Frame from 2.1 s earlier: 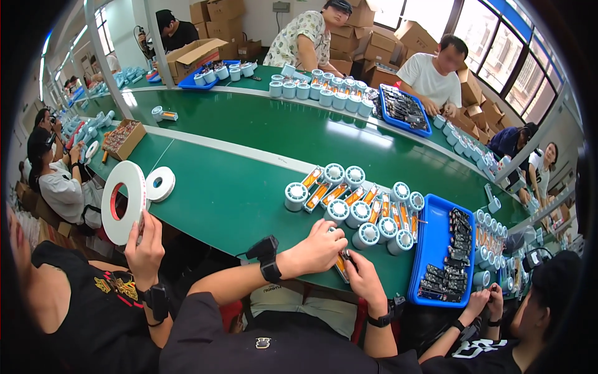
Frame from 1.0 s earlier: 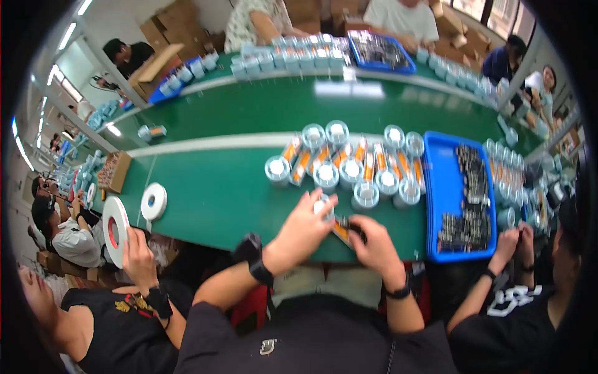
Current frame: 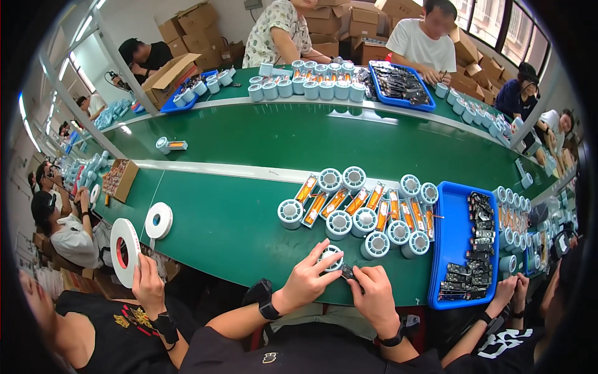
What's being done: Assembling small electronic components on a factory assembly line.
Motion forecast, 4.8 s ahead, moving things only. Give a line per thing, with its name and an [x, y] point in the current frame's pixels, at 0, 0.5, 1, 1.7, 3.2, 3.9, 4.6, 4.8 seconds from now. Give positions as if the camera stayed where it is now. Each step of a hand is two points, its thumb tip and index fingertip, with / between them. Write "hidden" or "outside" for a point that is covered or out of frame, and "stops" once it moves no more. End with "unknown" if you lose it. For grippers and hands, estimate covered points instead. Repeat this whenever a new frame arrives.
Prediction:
light blue handheld fan body: [339, 266] [340, 262] [336, 264] [338, 273] [339, 265] [305, 148] [315, 140] [315, 140]
black circuit board: [349, 273] [350, 271] [346, 276] [351, 288] [348, 276] [326, 147] [330, 136] [330, 136]
light blue handheld fan body: [170, 145] [170, 145] [170, 145] [170, 145] [170, 145] [170, 145] [235, 145] [230, 142]
left hand: [328, 275]/[338, 272] [332, 277]/[336, 273] [326, 275]/[335, 271] [329, 274]/[335, 270] [329, 275]/[334, 271] [299, 160]/[299, 157] [234, 152]/[238, 139] [226, 150]/[224, 139]
right hand: [351, 282]/[354, 269] [350, 286]/[351, 272] [352, 287]/[352, 270] [364, 289]/[355, 273] [358, 284]/[354, 271] [382, 277]/[364, 273] [392, 277]/[368, 274] [391, 275]/[368, 272]

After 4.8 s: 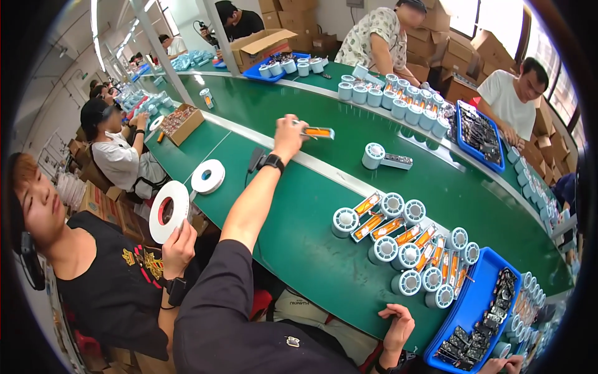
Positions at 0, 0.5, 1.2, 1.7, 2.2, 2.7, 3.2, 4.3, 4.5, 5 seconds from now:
light blue handheld fan body: [309, 132] [244, 144] stops
light blue handheld fan body: [353, 216] [353, 216] [340, 213] [311, 250] [351, 290] [350, 285] [353, 292] [352, 288] stops
left hand: [300, 138]/[301, 126] [243, 145]/[235, 141] [327, 226]/[329, 203] [303, 244]/[314, 246] [341, 284]/[352, 286] [337, 282]/[350, 282] [344, 290]/[353, 289] stops
right hand: [408, 316]/[388, 305] [401, 314]/[380, 306] [397, 310]/[379, 304] [396, 309]/[378, 304] [392, 309]/[377, 306] [434, 319]/[437, 313] [478, 312]/[487, 306] [490, 304]/[496, 302] [498, 301]/[506, 294] [509, 300]/[516, 294]

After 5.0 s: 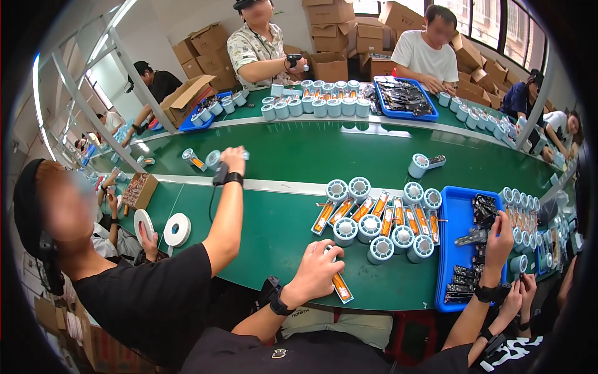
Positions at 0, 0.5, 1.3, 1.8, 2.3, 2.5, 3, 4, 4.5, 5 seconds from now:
black circuit board: [491, 221] [487, 213] [428, 265] [292, 289] [316, 278] [320, 278] [318, 279] [313, 285] [315, 279] [318, 275]
left hand: [332, 276]/[337, 271] [322, 273]/[332, 270] [325, 276]/[333, 267] [308, 290]/[305, 272] [313, 279]/[324, 268] [317, 279]/[327, 267] [321, 283]/[325, 273] [323, 291]/[324, 271] [319, 284]/[320, 267] [319, 282]/[320, 266]
right hand: [498, 219]/[502, 209] [488, 220]/[493, 210] [443, 276]/[455, 275] [326, 302]/[328, 291] [329, 281]/[325, 275] [330, 278]/[327, 272] [327, 278]/[329, 276] [345, 278]/[351, 275] [329, 270]/[330, 264] [329, 274]/[326, 270]

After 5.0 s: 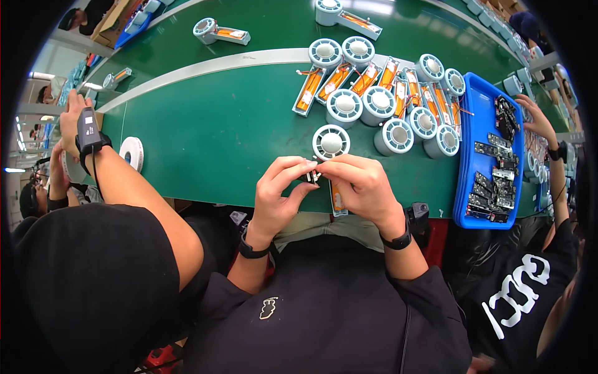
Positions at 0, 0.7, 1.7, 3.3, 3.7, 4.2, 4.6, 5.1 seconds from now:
black circuit board: [310, 177] [314, 184] [315, 185] [305, 158] [300, 157] [303, 165] [333, 206] [352, 191]
left hand: [312, 185]/[312, 165] [316, 191]/[317, 170] [315, 189]/[317, 174] [316, 185]/[321, 171] [317, 183]/[320, 171] [319, 193]/[320, 176] [330, 195]/[332, 177] [333, 209]/[341, 177]
right hand: [325, 174]/[321, 168] [327, 181]/[321, 174] [321, 185]/[321, 178] [330, 177]/[327, 165] [335, 189]/[326, 151] [330, 204]/[320, 163] [344, 199]/[335, 168] [350, 201]/[356, 196]

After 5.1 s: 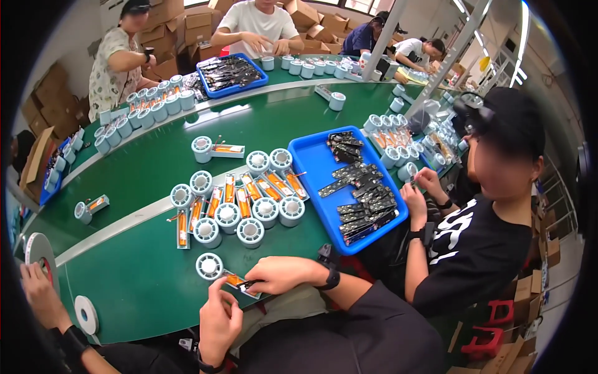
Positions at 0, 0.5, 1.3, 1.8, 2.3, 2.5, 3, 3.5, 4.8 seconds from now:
light blue handheld fan body: [224, 276] [234, 273] [232, 274] [228, 274] [213, 282] [220, 269] [222, 272] stops
black circuit board: [249, 284] [245, 272] [243, 268] [243, 269] [226, 280] [237, 269] [245, 274] [244, 274] [241, 270]
left hand: [242, 303]/[232, 279] [246, 280]/[239, 272] [230, 278]/[228, 276] [226, 280]/[226, 275] [212, 284]/[215, 278] [217, 279]/[219, 276] [218, 282]/[220, 282] stops
right hand: [249, 292]/[255, 286] [251, 273]/[255, 264] [254, 273]/[245, 264] [252, 270]/[243, 258] [231, 287]/[236, 283] [238, 284]/[241, 276] [250, 279]/[237, 272] [248, 283]/[236, 277] [250, 278]/[246, 272]

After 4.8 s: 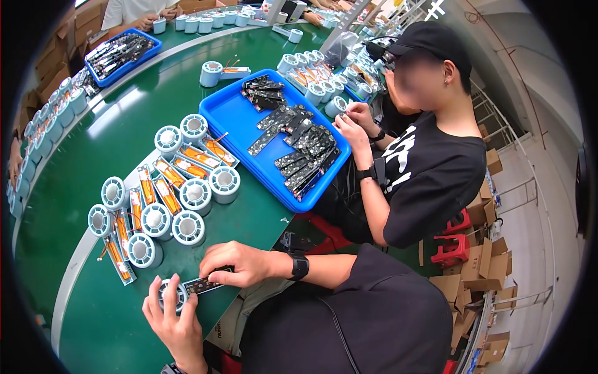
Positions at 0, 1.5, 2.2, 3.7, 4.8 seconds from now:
light blue handheld fan body: [185, 291] [65, 211] [133, 128] stops
black circuit board: [203, 284] [73, 191] [86, 172] stops
light blue handheld fan body: [108, 238] [108, 238] [159, 314] [208, 285] [208, 285]
black circuit board: hidden hidden hidden [202, 327] [215, 309]
left hand: [186, 302]/[188, 302] [62, 214]/[61, 209] [148, 298]/[125, 289] [211, 323]/[203, 311] [208, 313]/[211, 299]
right hand: [213, 283]/[206, 278] [218, 300]/[213, 289] [261, 216]/[252, 212] [232, 304]/[222, 303] [226, 302]/[216, 303]

